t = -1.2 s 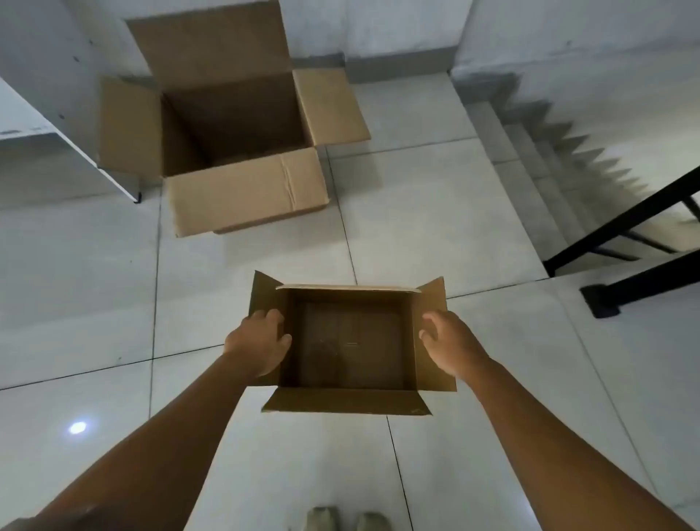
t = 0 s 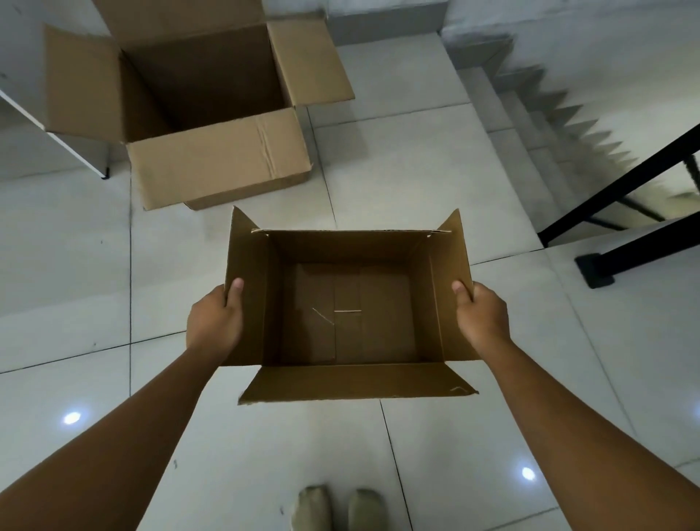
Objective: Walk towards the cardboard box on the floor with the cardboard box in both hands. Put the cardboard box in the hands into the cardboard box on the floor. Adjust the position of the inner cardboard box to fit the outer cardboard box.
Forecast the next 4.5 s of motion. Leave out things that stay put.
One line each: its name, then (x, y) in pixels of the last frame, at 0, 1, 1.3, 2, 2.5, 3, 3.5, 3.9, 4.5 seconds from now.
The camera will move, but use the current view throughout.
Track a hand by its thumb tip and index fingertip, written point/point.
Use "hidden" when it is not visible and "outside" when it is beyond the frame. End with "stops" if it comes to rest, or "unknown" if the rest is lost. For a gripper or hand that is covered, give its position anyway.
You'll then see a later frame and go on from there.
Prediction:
small open cardboard box: (349, 307) outside outside outside (161, 32) (196, 91) (191, 96) (180, 90) (151, 71)
large open cardboard box: (206, 93) (206, 93) (206, 93) (206, 93) (206, 93) (206, 93) (206, 93) (190, 102) (164, 82)
left hand: (235, 275)/(238, 302) outside/(11, 4) outside outside (56, 18)/(73, 52) (114, 85)/(114, 101) (127, 93)/(124, 90) (149, 115)/(145, 114) (95, 108)/(54, 102)
right hand: (458, 280)/(456, 299) outside outside outside (255, 19)/(263, 36) (271, 70)/(278, 75) (262, 80)/(270, 74) (255, 86)/(269, 77) (231, 92)/(253, 66)

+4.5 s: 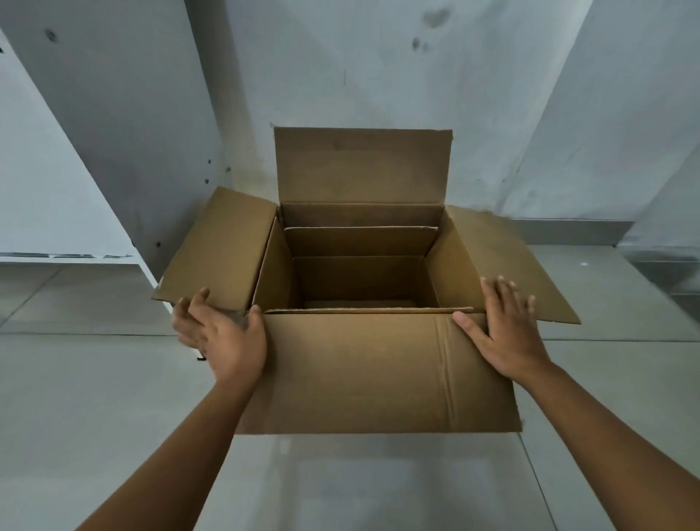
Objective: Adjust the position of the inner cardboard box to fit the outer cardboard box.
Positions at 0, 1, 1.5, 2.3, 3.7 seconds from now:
small open cardboard box: (359, 272) (314, 212) (288, 195) (287, 190) (294, 173)
large open cardboard box: (363, 285) (313, 161) (272, 149) (272, 156) (278, 107)
left hand: (253, 306)/(204, 290) (194, 221)/(195, 229) (207, 211)/(178, 202) (247, 229)/(224, 213) (249, 184)/(238, 170)
right hand: (460, 313)/(485, 277) (374, 245)/(408, 222) (344, 223)/(378, 205) (366, 207)/(376, 194) (393, 163)/(403, 156)

